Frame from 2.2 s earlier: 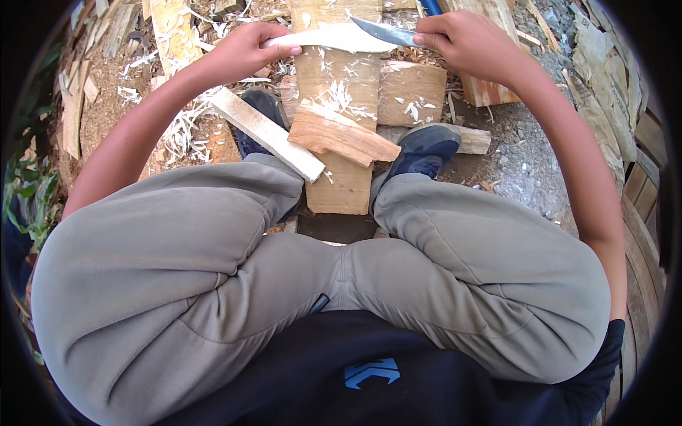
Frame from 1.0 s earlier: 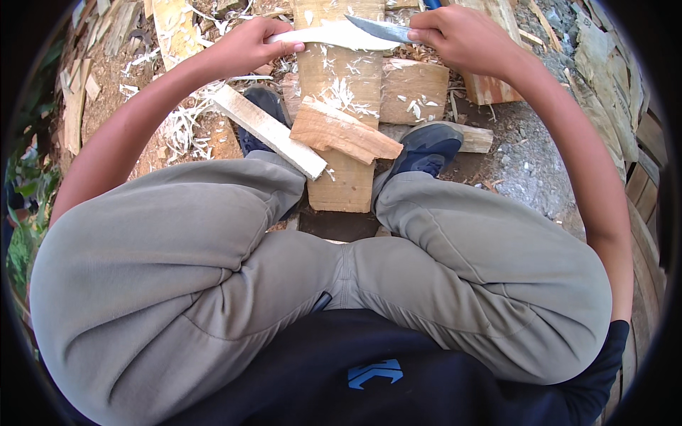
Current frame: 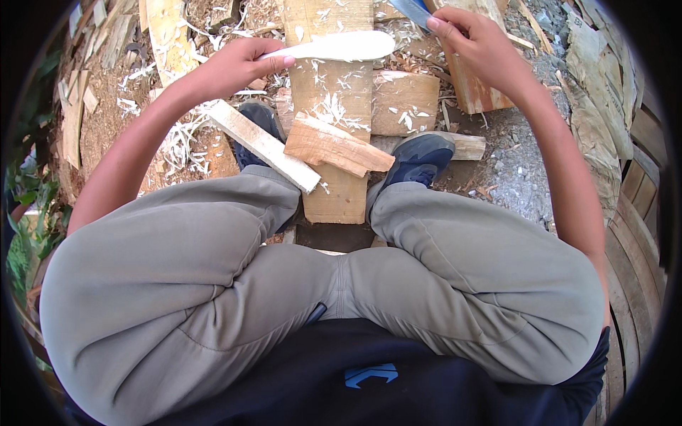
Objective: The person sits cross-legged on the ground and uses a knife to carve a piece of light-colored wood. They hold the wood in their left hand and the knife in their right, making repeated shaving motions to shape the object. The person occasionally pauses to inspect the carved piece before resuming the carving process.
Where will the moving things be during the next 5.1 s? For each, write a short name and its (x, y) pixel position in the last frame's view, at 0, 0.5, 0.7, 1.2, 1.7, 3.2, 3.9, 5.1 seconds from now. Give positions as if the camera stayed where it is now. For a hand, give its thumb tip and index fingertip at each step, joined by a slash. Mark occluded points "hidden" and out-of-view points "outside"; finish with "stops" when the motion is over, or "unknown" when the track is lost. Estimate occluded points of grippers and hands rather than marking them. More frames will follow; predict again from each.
pale carved wooden spoon: (328, 47) (328, 49) (328, 51) (328, 50) (344, 45) (327, 49) (313, 93) (315, 98)
steel carving knife: (420, 15) (374, 66) (433, 48) (399, 46) (401, 52) (400, 60) (417, 87) (403, 105)
left hand: (294, 62)/(280, 69) (298, 71)/(269, 93) (299, 76)/(266, 101) (304, 74)/(270, 99) (309, 67)/(275, 94) (288, 60)/(267, 82) (288, 103)/(249, 116) (292, 103)/(258, 113)
right hand: (436, 26)/(437, 29) (406, 69)/(405, 65) (447, 59)/(445, 58) (429, 64)/(424, 56) (433, 74)/(423, 63) (438, 75)/(428, 68) (446, 91)/(438, 85) (451, 121)/(438, 113)

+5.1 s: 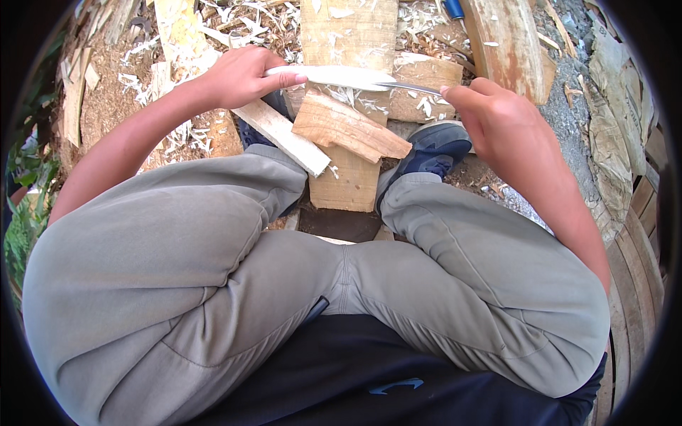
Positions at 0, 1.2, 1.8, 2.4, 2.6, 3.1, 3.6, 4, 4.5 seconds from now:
pale carved wooden spoon: (329, 76) (322, 73) (336, 77) (339, 77) (338, 77) (347, 86) stops
steel carving knife: (426, 89) (387, 86) (426, 93) (412, 97) (402, 93) (408, 81) (426, 104) (416, 105) (409, 103)
left hand: (305, 79)/(268, 89) (299, 82)/(262, 90) (307, 85)/(277, 88) (312, 82)/(263, 89) (311, 81)/(262, 88) (323, 91)/(285, 100) (322, 95)/(286, 99) (323, 93)/(287, 99) (322, 92)/(277, 99)
right hand: (476, 111)/(463, 102) (434, 114)/(413, 95) (461, 101)/(455, 93) (465, 123)/(442, 108) (455, 125)/(435, 109) (444, 97)/(431, 86) (472, 120)/(460, 115) (462, 131)/(445, 117) (457, 129)/(435, 111)

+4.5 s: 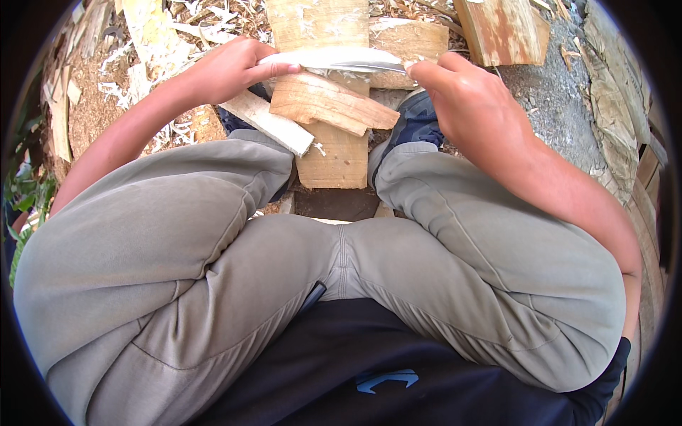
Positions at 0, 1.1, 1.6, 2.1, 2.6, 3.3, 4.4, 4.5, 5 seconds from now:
pale carved wooden spoon: (327, 58) (326, 59) (325, 60) (324, 61) (325, 60) (325, 61) (329, 60) (326, 60) (333, 70)
steel carving knife: (391, 67) (407, 51) (426, 58) (441, 51) (431, 52) (445, 55) (448, 63) (447, 63) (458, 62)
left hand: (298, 68)/(254, 82) (296, 71)/(262, 84) (294, 71)/(263, 82) (295, 72)/(264, 81) (299, 72)/(268, 82) (292, 73)/(264, 80) (300, 74)/(263, 94) (300, 74)/(264, 96) (309, 82)/(261, 105)
right hand: (447, 90)/(421, 73) (443, 56)/(432, 47) (465, 60)/(452, 52) (480, 54)/(465, 46) (475, 64)/(457, 54) (495, 71)/(470, 55) (508, 105)/(479, 75) (502, 103)/(483, 82) (504, 86)/(486, 66)

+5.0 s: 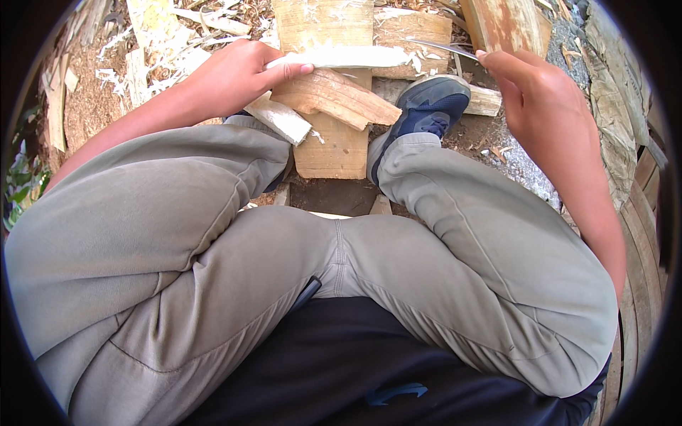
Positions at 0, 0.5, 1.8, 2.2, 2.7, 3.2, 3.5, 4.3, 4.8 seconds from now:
pale carved wooden spoon: (336, 56) (334, 56) (337, 59) (335, 60) (335, 60) (334, 61) (332, 60) (316, 7) (316, 13)
steel carving knife: (462, 51) (449, 66) (452, 66) (448, 68) (433, 68) (420, 69) (418, 68) outside (386, 8)
left hand: (311, 67)/(260, 90) (308, 68)/(258, 90) (311, 72)/(255, 93) (310, 74)/(259, 91) (306, 79)/(268, 89) (308, 80)/(268, 90) (306, 79)/(268, 90) (275, 7)/(252, 18) (276, 21)/(267, 30)
right hand: (508, 76)/(491, 56) (502, 102)/(482, 80) (497, 86)/(474, 69) (501, 101)/(481, 80) (480, 99)/(456, 74) (472, 105)/(450, 79) (472, 101)/(454, 80) outside (415, 8)/(417, 11)

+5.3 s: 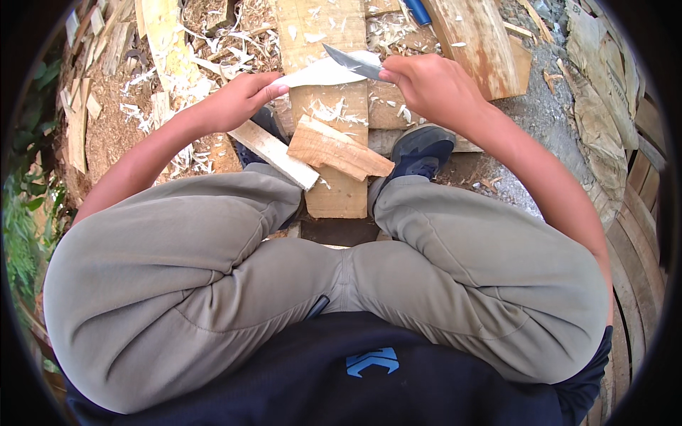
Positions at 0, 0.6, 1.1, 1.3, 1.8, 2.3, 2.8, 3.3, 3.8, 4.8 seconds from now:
pale carved wooden spoon: (321, 71) (322, 72) (317, 69) (315, 52) (325, 48) (327, 49) (329, 49) (328, 54) (324, 55) (324, 60)
steel carving knife: (369, 70) (374, 62) (368, 57) (376, 58) (383, 59) (381, 50) (375, 43) (375, 52) (376, 49) (382, 60)
left hand: (289, 86)/(284, 91) (290, 83)/(286, 88) (287, 79)/(276, 87) (270, 43)/(255, 43) outside (302, 6)/outside (312, 16)/outside (316, 10)/outside (307, 15)/outside (294, 52)/(297, 41)
right hand: (388, 73)/(393, 73) (392, 57)/(395, 55) (393, 52)/(403, 53) (395, 55)/(404, 57) (407, 56)/(411, 58) (407, 45)/(411, 44) (405, 34)/(413, 34) (403, 45)/(411, 44) (408, 46)/(417, 44) (417, 57)/(417, 55)

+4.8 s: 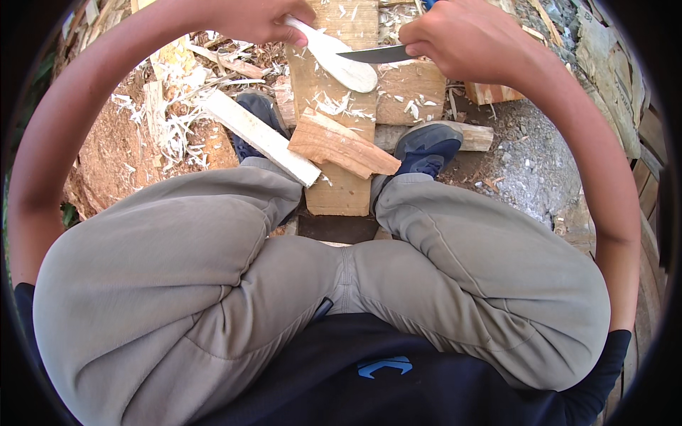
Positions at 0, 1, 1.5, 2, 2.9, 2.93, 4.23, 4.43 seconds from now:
steel carving knife: (393, 53) (382, 57) (386, 56) (383, 67) (372, 74) (372, 74) (376, 77) (387, 82)
left hand: (296, 40)/(299, 29) (300, 40)/(292, 32) (312, 36)/(297, 31) (310, 40)/(298, 34) stops
right hand: (432, 53)/(430, 50) (421, 53)/(425, 53) (415, 49)/(414, 48) (412, 63)/(412, 61) (407, 74)/(397, 71) (407, 74)/(396, 72) (402, 78)/(399, 75) (416, 86)/(411, 83)

